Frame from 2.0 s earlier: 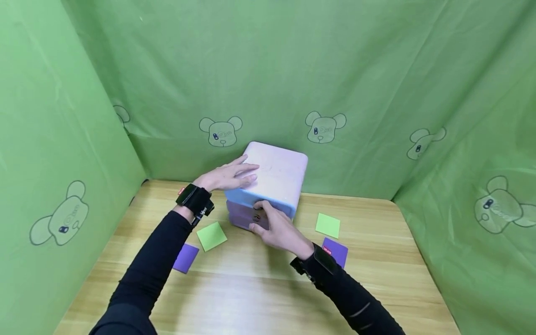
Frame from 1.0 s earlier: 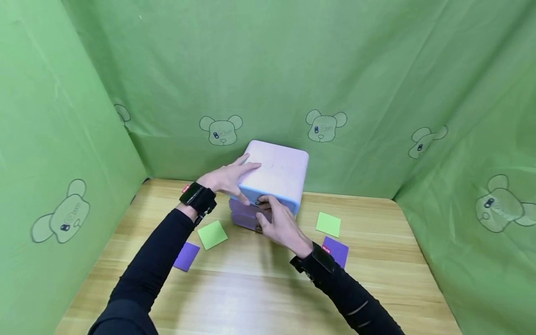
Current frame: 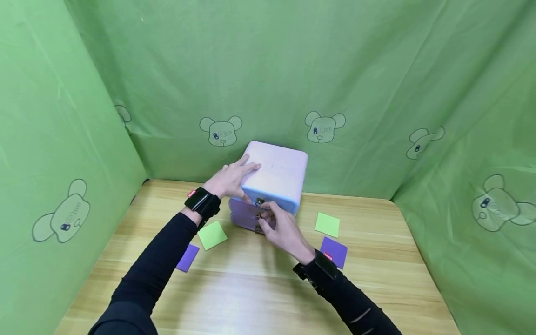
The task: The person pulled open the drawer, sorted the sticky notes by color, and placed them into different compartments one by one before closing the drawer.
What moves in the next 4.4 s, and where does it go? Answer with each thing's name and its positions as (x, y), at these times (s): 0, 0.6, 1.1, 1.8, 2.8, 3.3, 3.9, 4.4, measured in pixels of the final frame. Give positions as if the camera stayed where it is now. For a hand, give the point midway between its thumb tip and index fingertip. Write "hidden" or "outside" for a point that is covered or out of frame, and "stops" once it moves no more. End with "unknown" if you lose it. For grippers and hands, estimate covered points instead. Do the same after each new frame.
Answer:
purple drawer: (252, 214) (258, 214) (258, 215) (258, 219) (255, 227) (253, 231) stops
right hand: (274, 214) (270, 227) (268, 229) (264, 240) (257, 259) (253, 269) (252, 275) (262, 266)

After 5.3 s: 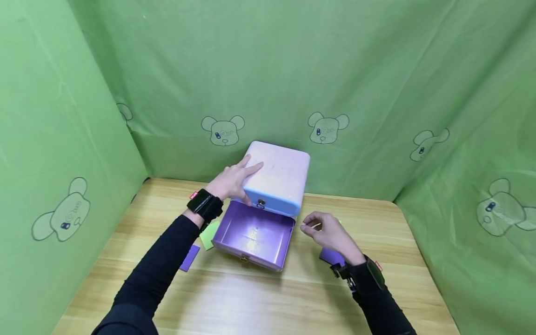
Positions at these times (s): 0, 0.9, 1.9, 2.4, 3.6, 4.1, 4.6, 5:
green sticky note pad: (328, 226) (328, 226) (327, 226) (327, 225) (328, 219) (334, 208) (327, 199) (314, 203)
right hand: (314, 226) (333, 218) (339, 222) (339, 224) (349, 213) (355, 202) (348, 193) (336, 196)

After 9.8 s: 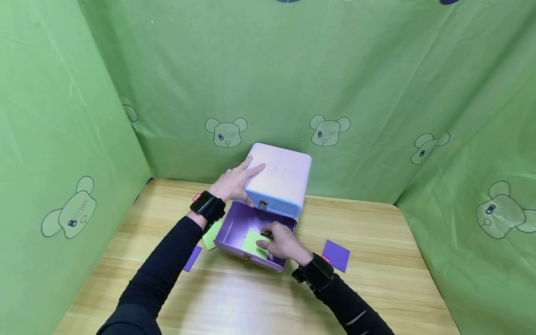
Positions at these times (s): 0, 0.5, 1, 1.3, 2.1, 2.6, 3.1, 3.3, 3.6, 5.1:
left hand: (272, 185) (272, 185) (265, 185) (256, 186) (236, 211) (229, 221) (227, 229) (226, 231) stops
right hand: (272, 238) (276, 224) (287, 202) (288, 199) (289, 191) stops

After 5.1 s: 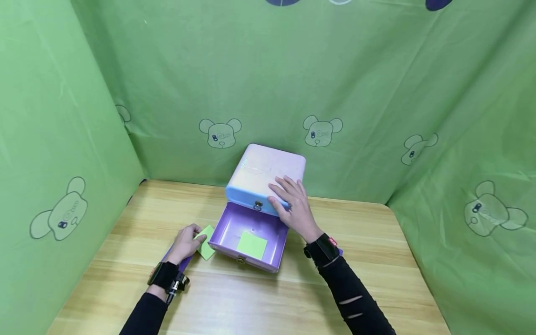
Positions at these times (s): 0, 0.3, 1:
left hand: (218, 235) (215, 231) (208, 229)

